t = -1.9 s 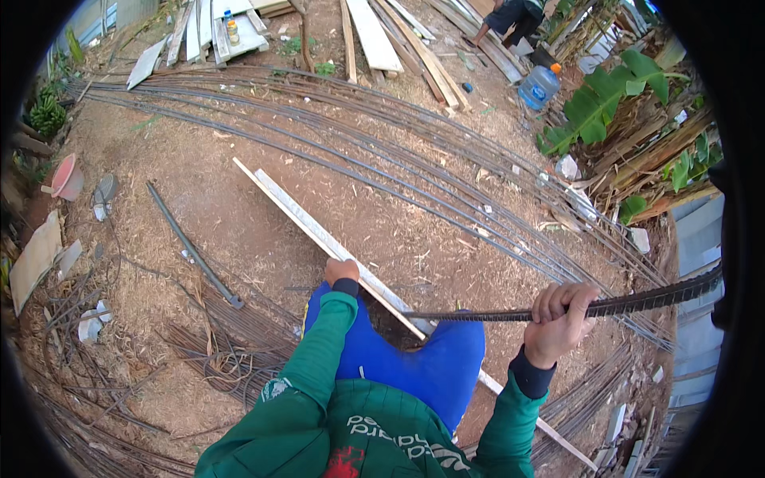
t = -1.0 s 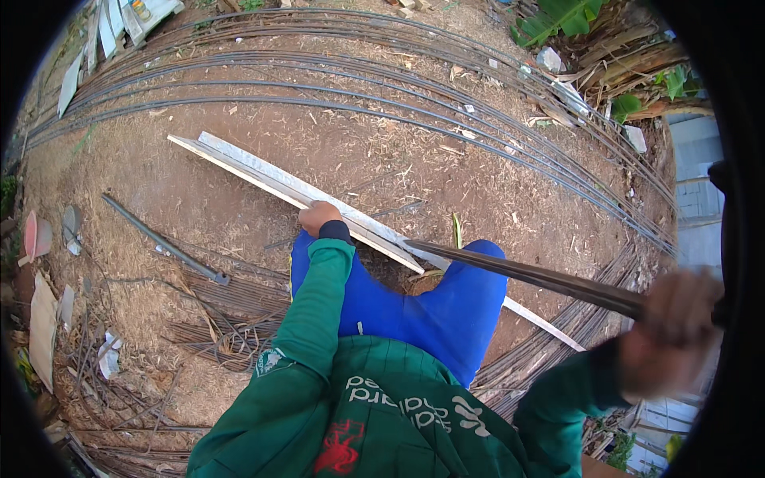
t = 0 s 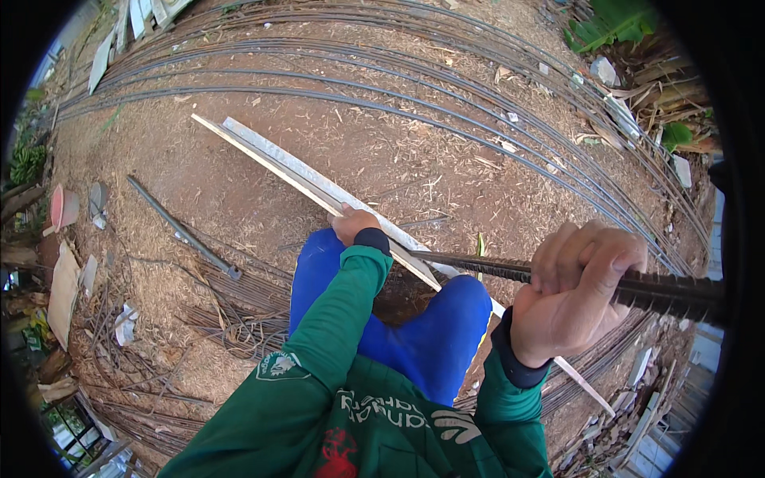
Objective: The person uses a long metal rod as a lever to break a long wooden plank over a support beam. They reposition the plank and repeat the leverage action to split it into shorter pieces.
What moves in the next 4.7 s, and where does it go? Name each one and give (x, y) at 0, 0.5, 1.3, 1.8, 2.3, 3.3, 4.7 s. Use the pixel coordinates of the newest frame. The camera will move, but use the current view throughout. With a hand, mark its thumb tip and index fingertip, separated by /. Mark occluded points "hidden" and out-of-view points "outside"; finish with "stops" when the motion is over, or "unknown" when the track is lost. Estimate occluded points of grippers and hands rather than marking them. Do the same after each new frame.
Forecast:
ribbed metal crowbar: (526, 272) (566, 192) (544, 150) (573, 270) (569, 255) (560, 225) (569, 325)
left hand: (341, 207)/(342, 218) (339, 208)/(336, 227) (341, 219)/(336, 242) (341, 204)/(341, 213) (341, 205)/(341, 213) (379, 242)/(363, 243) (322, 248)/(332, 241)
right hand: (636, 246)/(596, 262) (635, 132)/(615, 164) (601, 87)/(592, 108) (694, 256)/(668, 273) unknown

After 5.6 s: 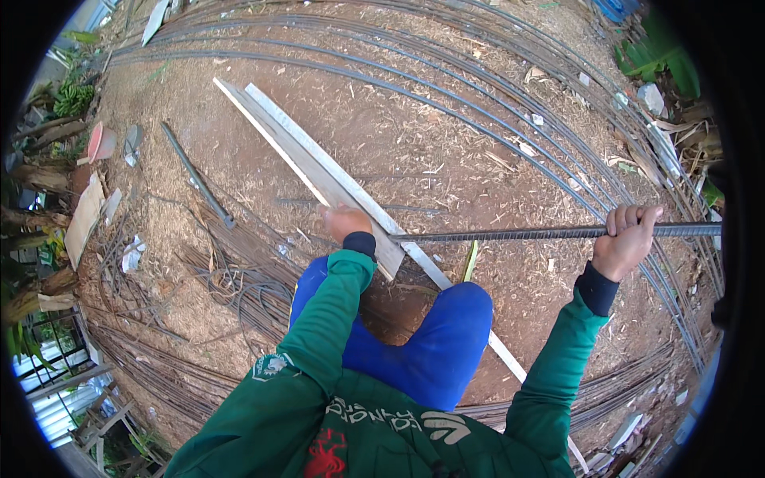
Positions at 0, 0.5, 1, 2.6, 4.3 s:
ribbed metal crowbar: (550, 233) (551, 314) hidden (520, 345) (490, 395)
left hand: (340, 202)/(322, 205) (339, 190)/(327, 195) (298, 210)/(310, 208) (278, 214)/(302, 215) (314, 191)/(333, 188)
right hand: (665, 210)/(645, 224) (667, 338)/(638, 341) unknown

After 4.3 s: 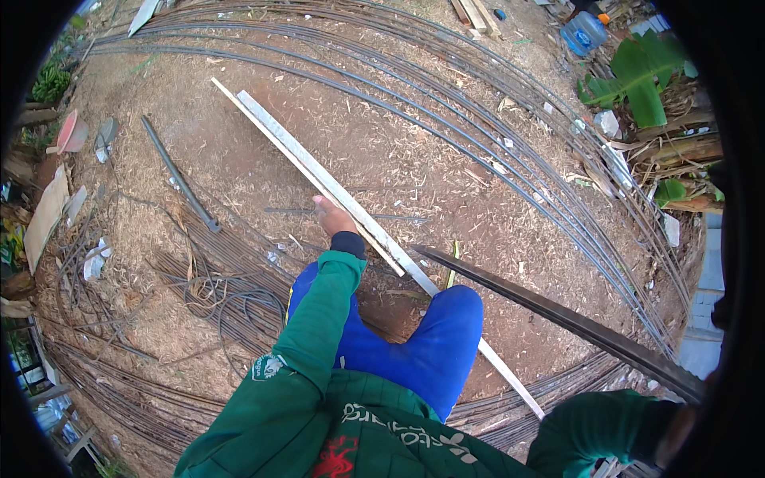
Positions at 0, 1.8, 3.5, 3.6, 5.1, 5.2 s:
ribbed metal crowbar: (556, 313) hidden (560, 344) (511, 310) (531, 302) (521, 292)
left hand: (314, 196)/(326, 196) (343, 198)/(344, 212) (337, 202)/(341, 215) (337, 203)/(341, 216) (336, 201)/(332, 212) (337, 201)/(329, 211)

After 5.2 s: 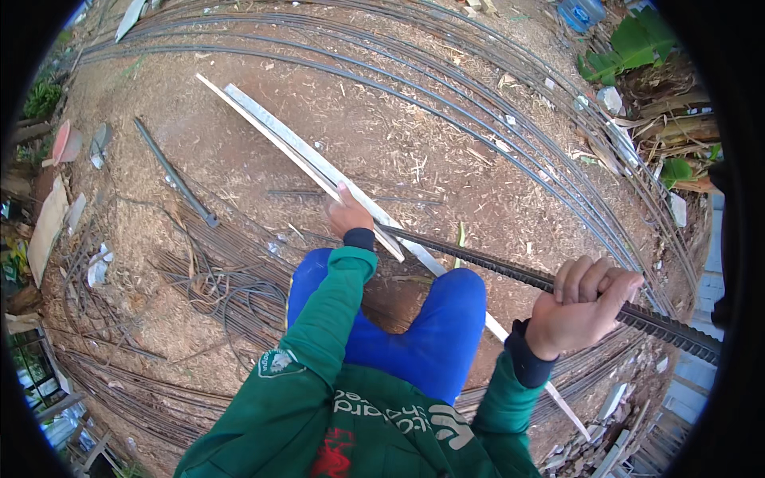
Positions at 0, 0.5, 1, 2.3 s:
ribbed metal crowbar: (532, 278) (541, 244) (549, 205) (178, 377)
wide wooden plank: (304, 163) (297, 177) (295, 174) (274, 232)
left hand: (335, 187)/(328, 197) (325, 197)/(323, 211) (321, 194)/(321, 210) (89, 467)/(109, 447)
right hand: (654, 283)/(620, 298) (643, 242)/(615, 254) (625, 176)/(609, 189) (221, 321)/(224, 313)

